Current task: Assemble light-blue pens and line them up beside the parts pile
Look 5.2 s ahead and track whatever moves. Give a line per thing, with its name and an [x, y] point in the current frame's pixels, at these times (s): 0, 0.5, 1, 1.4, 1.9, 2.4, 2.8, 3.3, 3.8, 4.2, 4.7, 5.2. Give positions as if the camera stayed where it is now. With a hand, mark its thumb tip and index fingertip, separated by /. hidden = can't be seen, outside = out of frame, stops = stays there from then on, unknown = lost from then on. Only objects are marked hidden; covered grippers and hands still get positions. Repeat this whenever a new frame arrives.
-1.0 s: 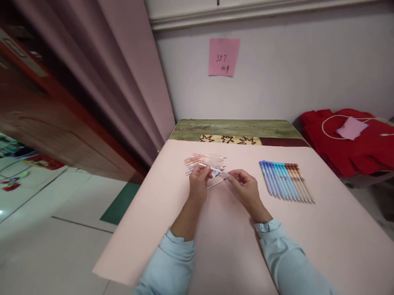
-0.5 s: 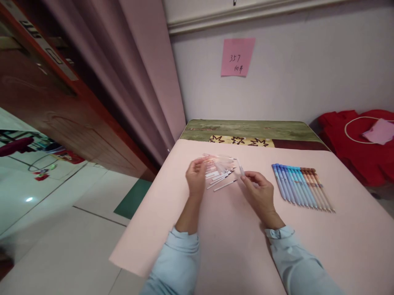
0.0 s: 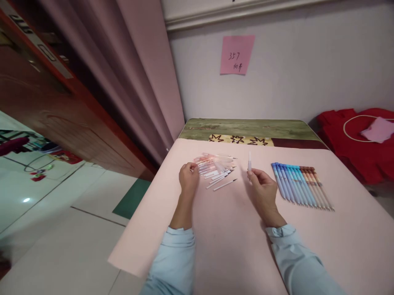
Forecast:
light-blue pen grip section: [249, 170] [249, 170] [250, 169] [240, 171] [242, 171] [240, 173] [238, 176] [238, 174] [237, 175] stops
thin white pen refill: [250, 157] [250, 155] [250, 156] [233, 164] [234, 165] [231, 167] hidden hidden hidden hidden hidden hidden
light-blue pen upper barrel: [204, 167] [202, 171] [202, 168] [207, 161] [215, 163] [215, 163] [219, 165] stops
left hand: [195, 169]/[197, 168] [197, 176]/[197, 173] [196, 173]/[194, 173] [206, 163]/[206, 162] [212, 163]/[212, 163] [212, 162]/[211, 162] [223, 166]/[221, 166] [229, 169]/[228, 168] stops
right hand: [250, 173]/[249, 171] [250, 172]/[249, 170] [250, 172]/[249, 170] [244, 176]/[242, 173] [247, 175]/[244, 172] [246, 176]/[243, 174] [240, 178]/[240, 173] [242, 176]/[241, 177] [240, 176]/[240, 179] [241, 176]/[238, 182] [236, 178]/[239, 176] [239, 177]/[237, 182]

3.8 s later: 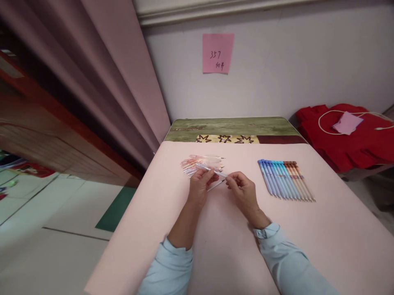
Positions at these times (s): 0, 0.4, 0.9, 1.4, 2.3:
right hand: [228, 179]/[228, 181] [229, 178]/[227, 184] [225, 181]/[227, 177] [227, 179]/[226, 184] [220, 185]/[224, 179]

